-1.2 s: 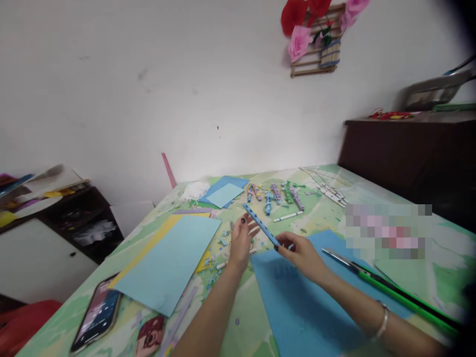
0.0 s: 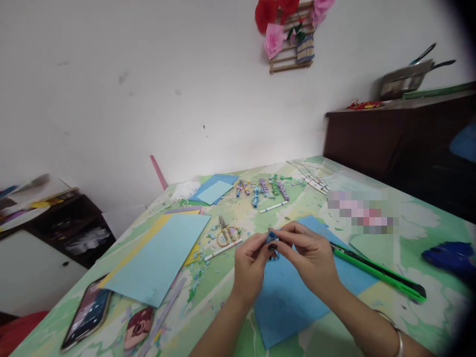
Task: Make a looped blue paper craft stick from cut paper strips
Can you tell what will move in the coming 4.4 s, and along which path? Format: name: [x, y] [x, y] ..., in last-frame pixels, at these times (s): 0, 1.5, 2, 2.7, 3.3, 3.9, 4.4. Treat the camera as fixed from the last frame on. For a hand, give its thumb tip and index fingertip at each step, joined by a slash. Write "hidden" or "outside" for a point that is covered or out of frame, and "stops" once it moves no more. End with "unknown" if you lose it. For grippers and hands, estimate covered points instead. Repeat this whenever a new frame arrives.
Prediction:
blue dotted paper stick: [271, 238] [249, 284] [241, 271] [233, 270] [259, 275] [271, 269] [269, 268]
curled thin blue paper strip: [274, 256] [269, 258] [282, 225] [295, 225] [284, 250] [282, 268] [272, 268]
left hand: [274, 242]/[282, 244] [275, 251]/[274, 251] [261, 241]/[257, 236] [253, 249]/[248, 252] [260, 236]/[261, 238] [271, 243]/[265, 231] [267, 241]/[266, 232]
right hand: [275, 242]/[268, 231] [276, 241]/[269, 241] [310, 213]/[309, 208] [342, 201]/[347, 200] [286, 232]/[285, 227] [280, 245]/[279, 234] [277, 248]/[275, 238]

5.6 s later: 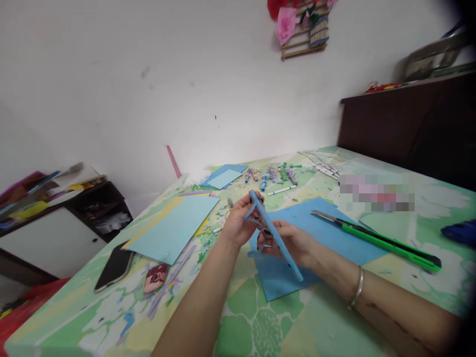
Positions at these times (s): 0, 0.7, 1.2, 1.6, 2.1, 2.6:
blue dotted paper stick: [276, 236] [256, 210] [253, 208] [258, 212] [257, 217] [255, 221]
curled thin blue paper strip: [254, 219] [254, 220] [255, 222] [254, 223] [258, 226] [261, 229]
left hand: [260, 202]/[258, 196] [246, 192]/[245, 188] [239, 189]/[235, 186] [238, 190]/[235, 187] [243, 193]/[242, 188] [248, 194]/[249, 190]
right hand: [268, 235]/[260, 230] [270, 221]/[268, 215] [277, 217]/[275, 214] [270, 217]/[257, 226] [269, 236]/[262, 235] [268, 248]/[266, 251]

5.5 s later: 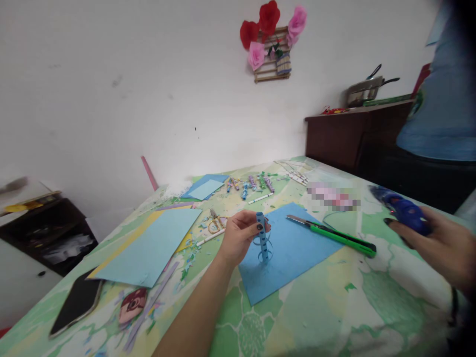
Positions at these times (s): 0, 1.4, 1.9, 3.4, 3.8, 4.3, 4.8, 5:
blue dotted paper stick: [263, 238] [266, 240] [257, 245] [257, 245] [258, 245] [256, 245] [264, 243] [266, 242]
curled thin blue paper strip: [266, 248] [265, 256] [254, 250] [256, 254] [257, 254] [262, 253] [271, 250] [274, 249]
dark blue hot glue gun: [403, 210] [323, 240] [308, 245] [299, 246] [298, 249] [339, 243] [374, 237] [386, 235]
left hand: [264, 225]/[261, 220] [264, 220]/[265, 216] [255, 217]/[260, 220] [256, 218]/[261, 219] [256, 220]/[260, 219] [252, 218]/[258, 217] [264, 221]/[267, 217] [266, 223]/[269, 219]
right hand: [388, 225]/[404, 231] [310, 260]/[303, 262] [297, 261]/[298, 274] [289, 261]/[297, 277] [289, 265]/[302, 283] unknown

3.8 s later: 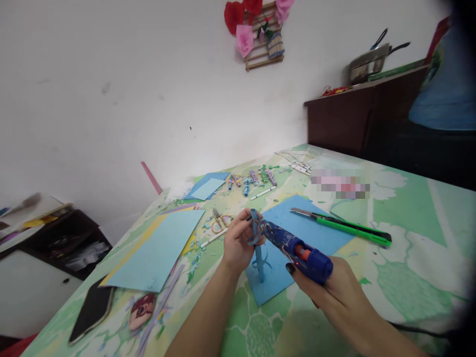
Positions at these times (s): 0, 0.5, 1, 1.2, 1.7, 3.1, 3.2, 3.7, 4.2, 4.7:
blue dotted paper stick: [258, 246] [256, 246] [264, 243] [266, 242] [249, 234] [257, 243] stops
curled thin blue paper strip: [258, 256] [263, 254] [272, 250] [275, 249] [254, 247] [261, 257] [261, 257] [256, 255] stops
dark blue hot glue gun: [300, 251] [345, 241] [389, 232] [406, 228] stops
left hand: [255, 219]/[259, 218] [251, 217]/[257, 216] [262, 219]/[266, 215] [265, 222]/[268, 217] [250, 231]/[247, 223] [253, 232]/[247, 223] [253, 232]/[247, 223] [254, 233]/[247, 225] [254, 235]/[248, 226] [256, 236]/[249, 229]

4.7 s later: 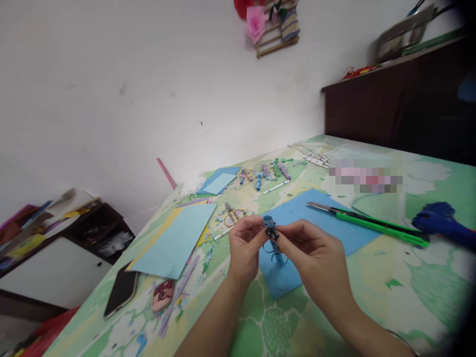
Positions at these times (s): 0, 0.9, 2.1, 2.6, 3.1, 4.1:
curled thin blue paper strip: [270, 252] [271, 251] [283, 223] [282, 223] [281, 226] [284, 234]
left hand: [271, 230]/[265, 223] [271, 228]/[265, 213] [281, 231]/[272, 222] [281, 232]/[275, 226] [284, 236]/[279, 228] [285, 235]/[278, 230]
right hand: [275, 235]/[278, 237] [283, 233]/[287, 223] [278, 238]/[276, 230] [279, 237]/[273, 230] [283, 234]/[280, 228] [285, 231]/[282, 225]

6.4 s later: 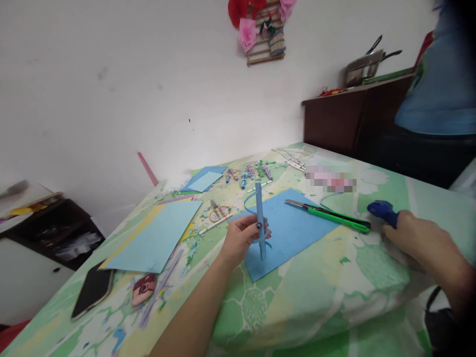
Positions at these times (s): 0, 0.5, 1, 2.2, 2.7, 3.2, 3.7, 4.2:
dark blue hot glue gun: [387, 213] [320, 250] [314, 251] [315, 251] [359, 245] [380, 237] [402, 229] [402, 229]
right hand: [376, 223]/[400, 229] [313, 267]/[317, 275] [307, 264]/[313, 276] [307, 266]/[315, 278] [338, 253]/[339, 251] unknown

